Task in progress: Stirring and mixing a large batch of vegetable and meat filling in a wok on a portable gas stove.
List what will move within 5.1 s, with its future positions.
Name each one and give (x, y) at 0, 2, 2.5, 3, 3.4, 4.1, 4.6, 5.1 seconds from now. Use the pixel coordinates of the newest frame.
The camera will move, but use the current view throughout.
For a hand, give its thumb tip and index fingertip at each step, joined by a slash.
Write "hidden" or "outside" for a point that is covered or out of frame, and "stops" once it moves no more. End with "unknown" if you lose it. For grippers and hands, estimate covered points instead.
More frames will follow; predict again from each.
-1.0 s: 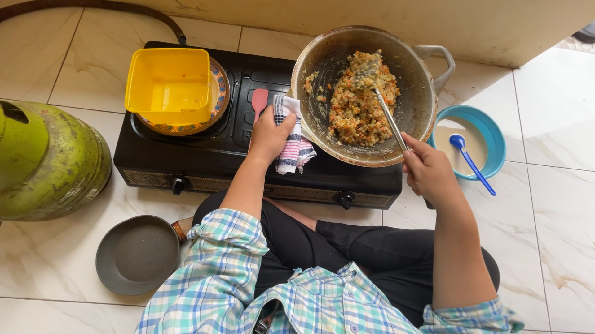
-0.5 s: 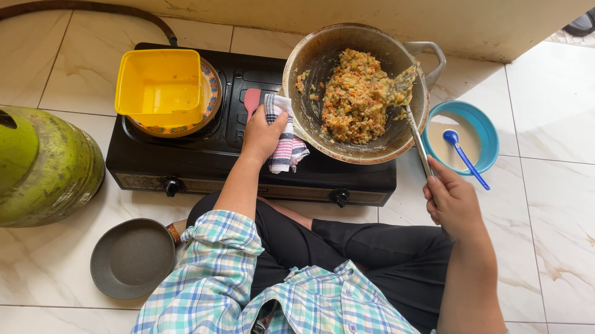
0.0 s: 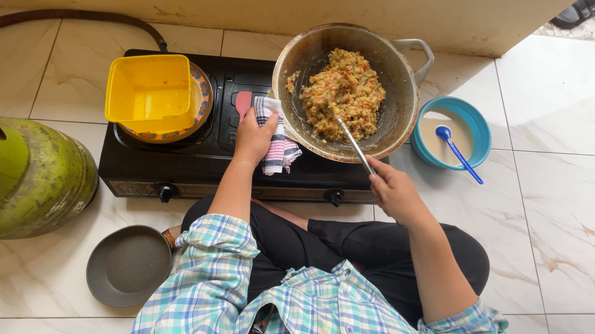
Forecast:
long metal slotted spatula: (355, 147) (354, 156) (354, 156) (379, 124) (439, 74) (397, 85) (412, 84) (433, 47)

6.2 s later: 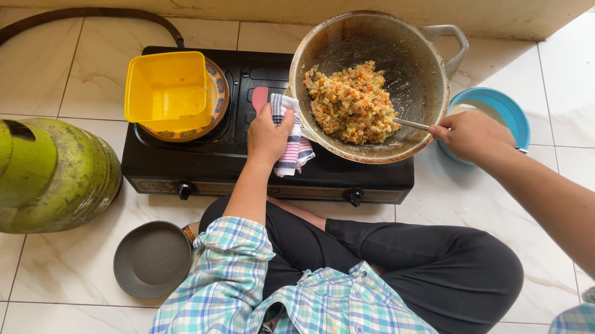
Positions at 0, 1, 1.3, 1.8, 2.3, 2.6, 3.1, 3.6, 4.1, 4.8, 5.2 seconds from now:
long metal slotted spatula: (428, 128) (451, 83) (473, 56) (489, 41) (487, 64) (463, 81) (443, 121) (391, 147) (399, 144) (419, 122) (427, 129)
right hand: (432, 125)/(434, 136) (492, 92)/(502, 101) (514, 75)/(515, 69) (533, 75)/(534, 63) (547, 74)/(545, 93) (497, 69)/(490, 77) (452, 120)/(468, 128) (399, 157)/(399, 148) (419, 161)/(415, 148) (447, 145)/(442, 135) (450, 162)/(446, 150)

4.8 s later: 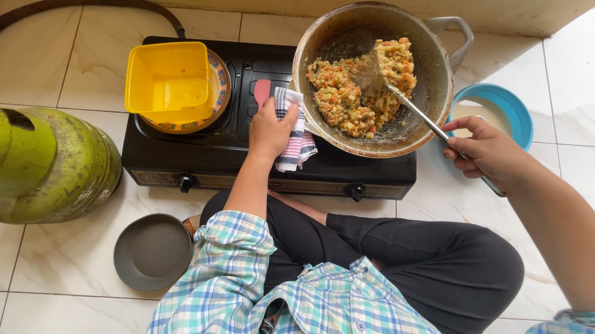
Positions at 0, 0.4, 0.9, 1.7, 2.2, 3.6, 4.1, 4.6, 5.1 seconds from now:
long metal slotted spatula: (423, 118) (430, 126) (436, 144) (427, 137) (387, 127) (380, 100) (449, 117) (440, 127) (443, 121)
striped kitchen cloth: (296, 132) (295, 131) (294, 133) (294, 133) (296, 132) (296, 132) (295, 132) (291, 134) (284, 125)
left hand: (294, 105)/(285, 112) (294, 104)/(284, 113) (293, 105)/(285, 112) (294, 105)/(284, 109) (294, 103)/(285, 109) (294, 105)/(285, 110) (294, 105)/(284, 114) (294, 106)/(280, 119) (278, 98)/(279, 108)
right hand: (450, 141)/(445, 132) (453, 160)/(449, 147) (451, 183)/(445, 170) (444, 179)/(439, 161) (407, 158)/(398, 143) (399, 118)/(391, 107) (469, 147)/(458, 137) (498, 130)/(472, 132) (472, 115)/(457, 122)

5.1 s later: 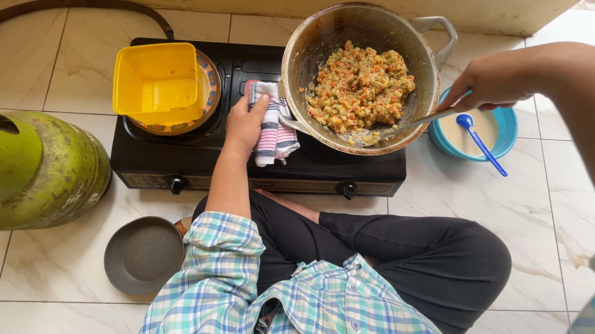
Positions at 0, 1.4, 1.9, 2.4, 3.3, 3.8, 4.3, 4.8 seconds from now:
long metal slotted spatula: (428, 118) (407, 124) (423, 144) (395, 114) (388, 128) (362, 112) (433, 109) (432, 10)
striped kitchen cloth: (272, 125) (274, 134) (277, 130) (278, 132) (280, 131) (281, 132) (283, 134) (288, 138)
left hand: (266, 98)/(267, 108) (274, 106)/(272, 110) (274, 107)/(270, 108) (278, 109)/(271, 106) (280, 110)/(272, 106) (283, 110)/(273, 109) (282, 112)/(274, 113) (286, 114)/(282, 114)
right hand: (454, 111)/(440, 118) (426, 148)/(418, 137) (434, 181)/(427, 159) (403, 160)/(404, 135) (414, 166)/(402, 141) (380, 146)/(372, 122) (490, 108)/(449, 100) (501, 10)/(481, 20)

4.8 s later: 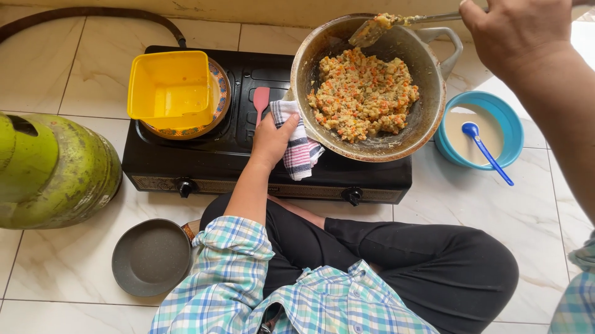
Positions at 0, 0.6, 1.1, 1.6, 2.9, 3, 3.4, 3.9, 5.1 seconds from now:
long metal slotted spatula: (442, 18) (456, 103) (434, 149) (400, 136) (440, 121) (439, 119) (406, 130) (387, 102) (441, 131)
right hand: (510, 18)/(490, 27) (483, 124)/(480, 107) (475, 165)/(462, 164) (410, 138)/(406, 134) (469, 145)/(451, 144) (484, 144)/(465, 141) (441, 123)/(432, 129) (414, 120)/(412, 117) (461, 171)/(450, 165)

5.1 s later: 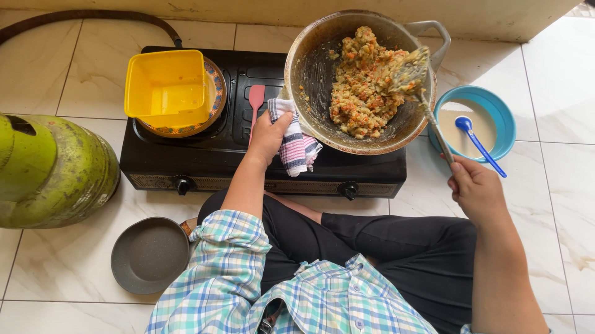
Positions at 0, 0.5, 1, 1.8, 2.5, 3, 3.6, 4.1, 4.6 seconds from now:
long metal slotted spatula: (434, 126) (410, 107) (380, 117) (401, 112) (374, 126) (368, 136) (366, 136) (366, 136) (393, 111)
right hand: (454, 164)/(443, 158) (427, 136)/(428, 141) (405, 150)/(402, 146) (430, 164)/(417, 154) (400, 177)/(395, 151) (387, 198)/(387, 164) unknown

